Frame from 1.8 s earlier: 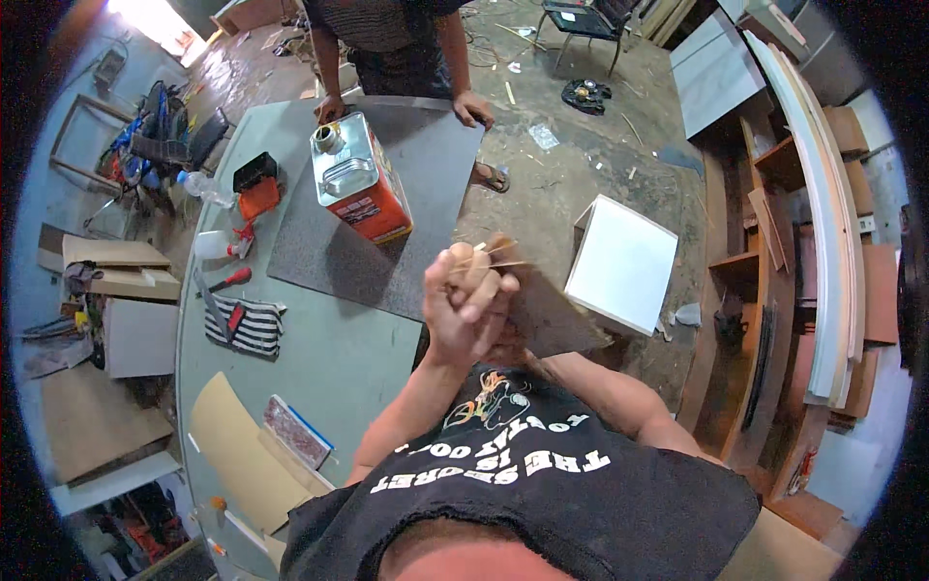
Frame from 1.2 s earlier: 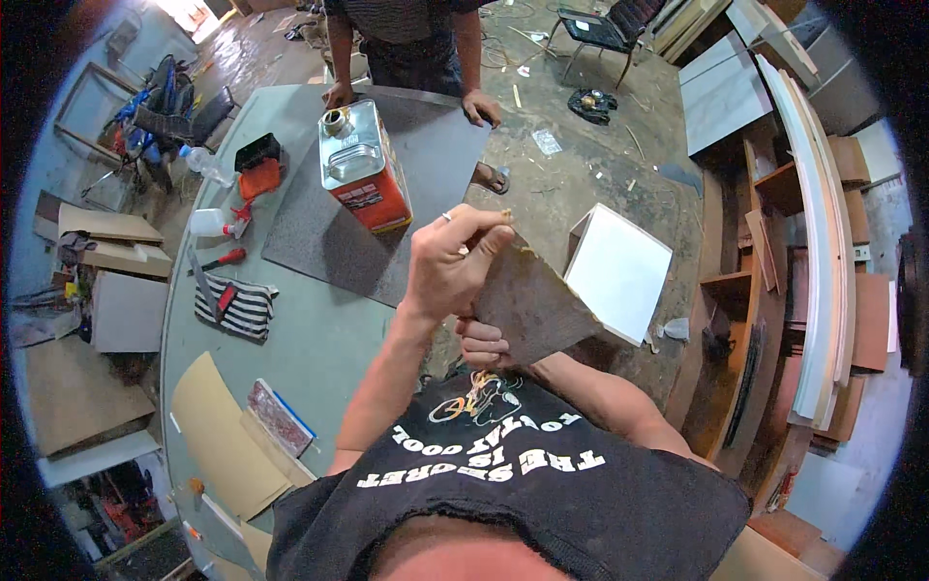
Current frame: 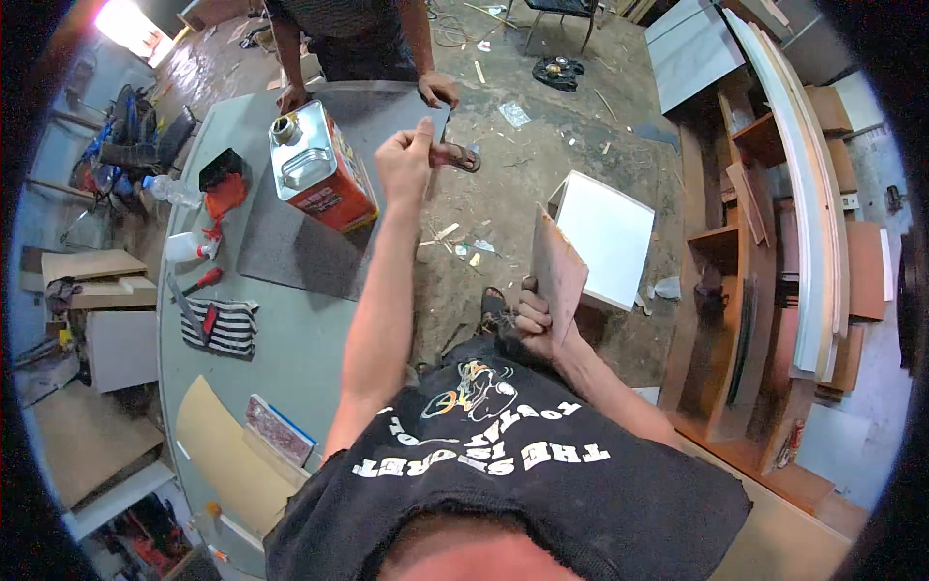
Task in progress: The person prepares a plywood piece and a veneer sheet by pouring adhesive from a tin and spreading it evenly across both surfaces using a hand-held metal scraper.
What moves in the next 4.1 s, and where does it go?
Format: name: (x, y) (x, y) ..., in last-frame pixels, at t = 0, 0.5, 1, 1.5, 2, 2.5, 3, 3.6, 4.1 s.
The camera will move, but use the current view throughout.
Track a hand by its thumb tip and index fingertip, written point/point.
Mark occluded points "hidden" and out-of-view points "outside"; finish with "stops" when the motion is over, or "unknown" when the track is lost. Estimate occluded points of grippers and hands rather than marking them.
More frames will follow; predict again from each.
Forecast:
glue-coated flat scraper: (559, 272) (549, 256) (544, 256) (593, 201) (561, 224) (543, 232) (543, 232) (532, 242) (509, 249)
left hand: (439, 123)/(442, 141) (543, 218)/(548, 209) (526, 209)/(527, 226) (505, 238)/(500, 253) (508, 223)/(509, 199) (501, 209)/(498, 215) (509, 234)/(508, 223) (502, 240)/(501, 223) (473, 220)/(472, 234)
right hand: (541, 274)/(535, 281) (564, 237)/(536, 247) (584, 224)/(557, 226) (637, 193)/(612, 190) (620, 198)/(599, 201) (593, 200)/(578, 208) (587, 196)/(572, 203) (572, 201)/(568, 222) (551, 205)/(553, 228)

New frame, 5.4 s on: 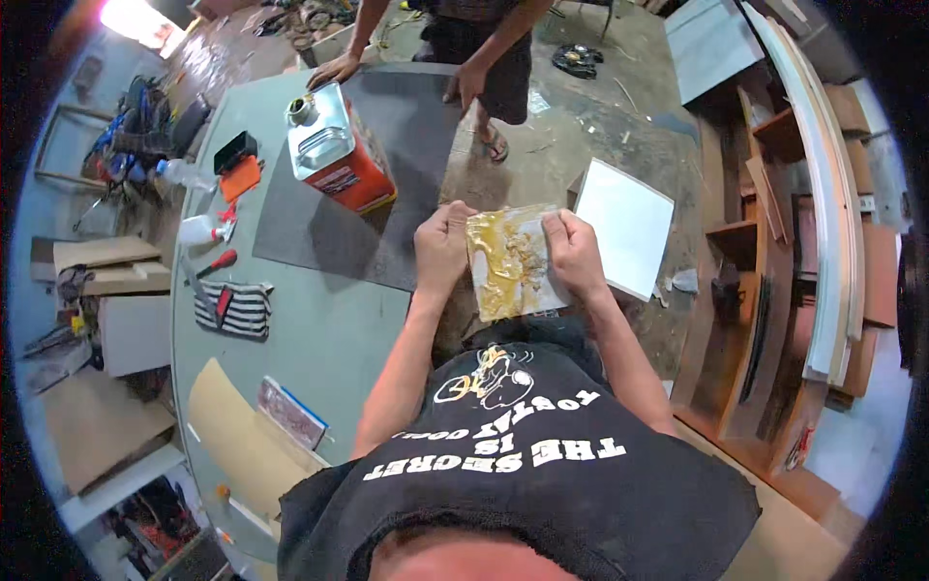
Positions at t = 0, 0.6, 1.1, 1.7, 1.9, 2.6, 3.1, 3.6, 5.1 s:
glue-coated flat scraper: (517, 261) (511, 255) (510, 252) (493, 264) (511, 257) (560, 262) (609, 235) (553, 251) (531, 267)
left hand: (471, 216)/(468, 209) (474, 227)/(464, 205) (474, 233)/(458, 198) (445, 213)/(457, 244) (437, 210)/(466, 234) (531, 284)/(517, 299) (475, 228)/(480, 235) (525, 260)/(512, 213) (494, 219)/(485, 241)
right hand: (548, 215)/(545, 231) (536, 210)/(545, 233) (546, 208)/(541, 227) (524, 229)/(529, 244) (546, 218)/(549, 240) (566, 200)/(569, 209) (628, 179)/(624, 196) (566, 187)/(575, 214) (554, 208)/(560, 231)

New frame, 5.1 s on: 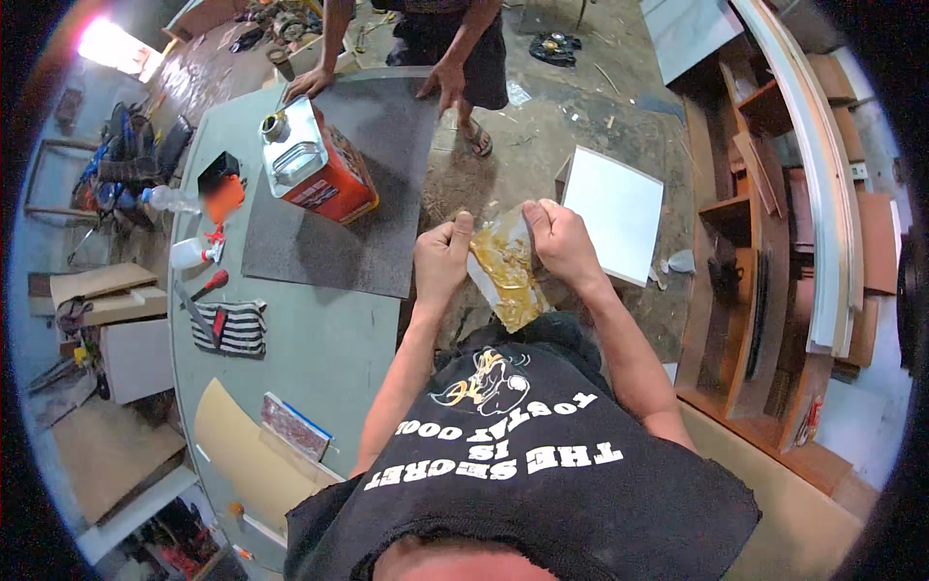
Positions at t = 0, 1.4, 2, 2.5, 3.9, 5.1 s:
glue-coated flat scraper: (512, 266) (564, 270) (568, 291) (592, 226) (485, 233) (463, 264)
left hand: (470, 220)/(463, 244) (516, 281)/(503, 270) (509, 323)/(483, 329) (426, 279)/(424, 254) (396, 234)/(407, 245) (396, 183)/(410, 187)
right hand: (531, 203)/(540, 226) (542, 203)/(561, 217) (523, 239)/(551, 245) (603, 171)/(594, 191) (520, 218)/(524, 212) (470, 249)/(469, 242)

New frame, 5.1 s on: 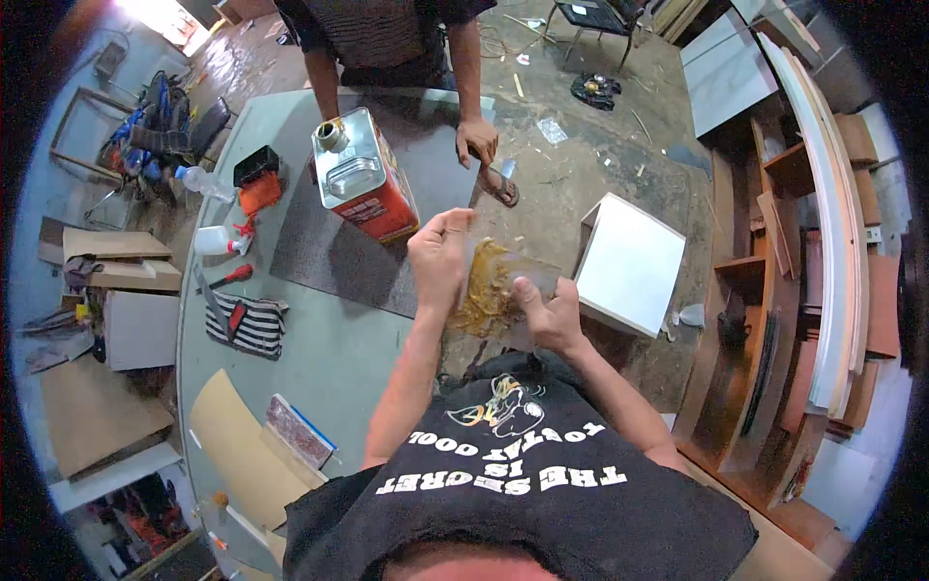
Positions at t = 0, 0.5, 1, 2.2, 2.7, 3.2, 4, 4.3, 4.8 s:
glue-coated flat scraper: (507, 293) (494, 295) (538, 313) (603, 324) (674, 229) (626, 226) (607, 185) (617, 177) (633, 187)
left hand: (459, 210)/(470, 216) (456, 244)/(458, 242) (484, 286)/(469, 295) (544, 318)/(526, 307) (507, 284)/(512, 278) (558, 274)/(557, 247) (570, 213)/(572, 190) (574, 195)/(571, 186) (600, 165)/(590, 156)
right hand: (515, 281)/(514, 275) (502, 285)/(505, 279) (550, 300)/(550, 289) (611, 312)/(610, 302) (714, 217)/(703, 204) (659, 203)/(643, 197) (627, 172)/(614, 172) (642, 169)/(631, 168) (654, 180)/(640, 179)

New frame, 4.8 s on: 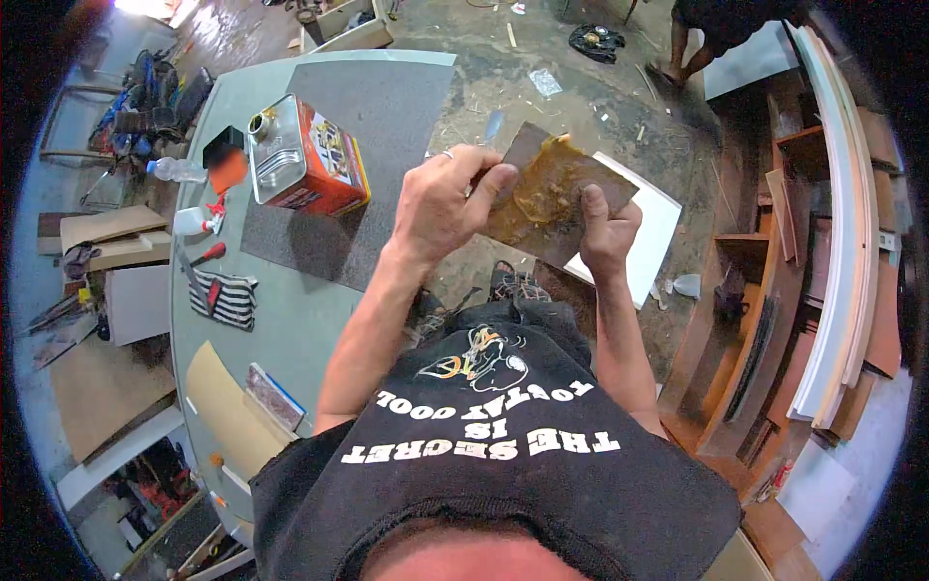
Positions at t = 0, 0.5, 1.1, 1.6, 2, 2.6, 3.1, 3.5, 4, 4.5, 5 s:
glue-coated flat scraper: (555, 196) (643, 171) (560, 166) (523, 229) (501, 216) (528, 187) (463, 217) (438, 264) (421, 277) (409, 299) (422, 305)
left hand: (503, 172)/(491, 160) (458, 287)/(444, 282) (493, 218)/(493, 197) (477, 283)/(467, 298) (460, 232)/(469, 257) (431, 191)/(438, 167) (364, 172)/(355, 151) (370, 188)/(375, 166) (397, 228)/(378, 219) (385, 232)/(387, 233) (404, 237)/(404, 247)
right hand: (587, 185)/(575, 179) (672, 158)/(656, 158) (607, 153)/(589, 144) (553, 191)/(528, 189) (529, 190)/(475, 219) (578, 199)/(565, 173) (486, 264)/(481, 239) (478, 262)/(481, 256) (462, 289)/(452, 283) (439, 298)/(458, 305) (448, 301)/(469, 307)

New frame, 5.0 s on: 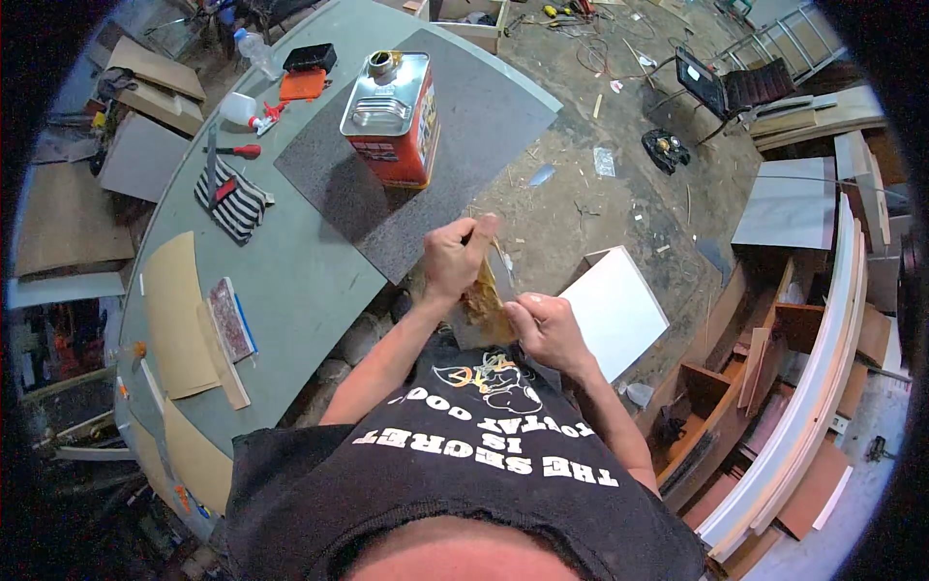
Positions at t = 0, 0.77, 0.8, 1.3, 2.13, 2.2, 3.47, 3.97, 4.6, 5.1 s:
glue-coated flat scraper: (480, 293) (478, 296) (475, 298) (484, 295) (491, 297) (491, 297) (513, 291) (540, 256) (547, 242) (515, 288)
left hand: (497, 227)/(483, 235) (495, 236)/(485, 244) (491, 230)/(482, 243) (501, 240)/(496, 242) (509, 238)/(505, 240) (513, 245)/(508, 241) (464, 217)/(477, 244) (453, 266)/(455, 265) (519, 242)/(496, 230) (536, 250)/(517, 240)
right hand: (513, 301)/(526, 316) (514, 298)/(521, 316) (511, 298)/(519, 315) (519, 300)/(528, 320) (524, 312)/(532, 325) (523, 313)/(531, 324) (551, 297)/(535, 315) (579, 279)/(568, 294) (570, 280)/(568, 291) (541, 310)/(539, 322)

